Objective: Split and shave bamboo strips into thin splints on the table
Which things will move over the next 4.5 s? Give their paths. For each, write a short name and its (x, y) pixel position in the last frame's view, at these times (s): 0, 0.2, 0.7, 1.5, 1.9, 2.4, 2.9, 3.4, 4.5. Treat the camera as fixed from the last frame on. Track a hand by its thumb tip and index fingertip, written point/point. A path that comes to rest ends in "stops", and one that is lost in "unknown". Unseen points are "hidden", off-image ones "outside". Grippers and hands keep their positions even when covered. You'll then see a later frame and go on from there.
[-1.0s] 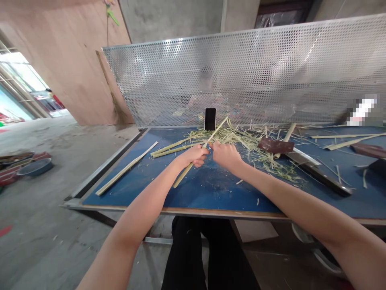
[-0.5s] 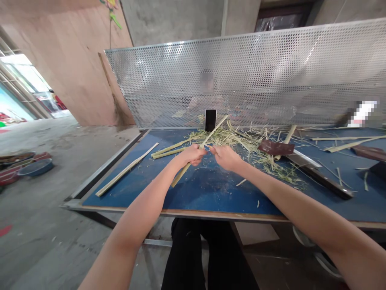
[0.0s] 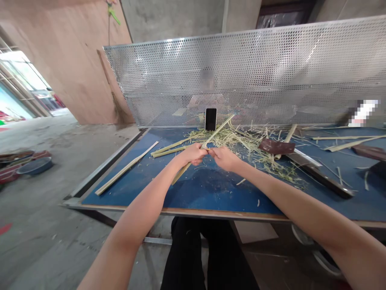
small carving knife: (211, 151) (211, 151) (212, 148) (216, 141) (215, 146) (212, 150) (214, 146) (213, 149) (211, 151)
left hand: (209, 155)/(204, 154) (209, 155)/(204, 154) (213, 155)/(205, 154) (208, 151)/(200, 156) (206, 150)/(202, 156) (205, 149)/(203, 149) (210, 149)/(202, 150) (203, 148)/(199, 153) (204, 152)/(203, 158)
right hand: (210, 151)/(212, 158) (211, 152)/(211, 157) (214, 148)/(217, 150) (218, 143)/(219, 148) (214, 146)/(215, 153) (209, 149)/(214, 160) (211, 145)/(218, 155) (210, 148)/(218, 156) (210, 152)/(213, 161)

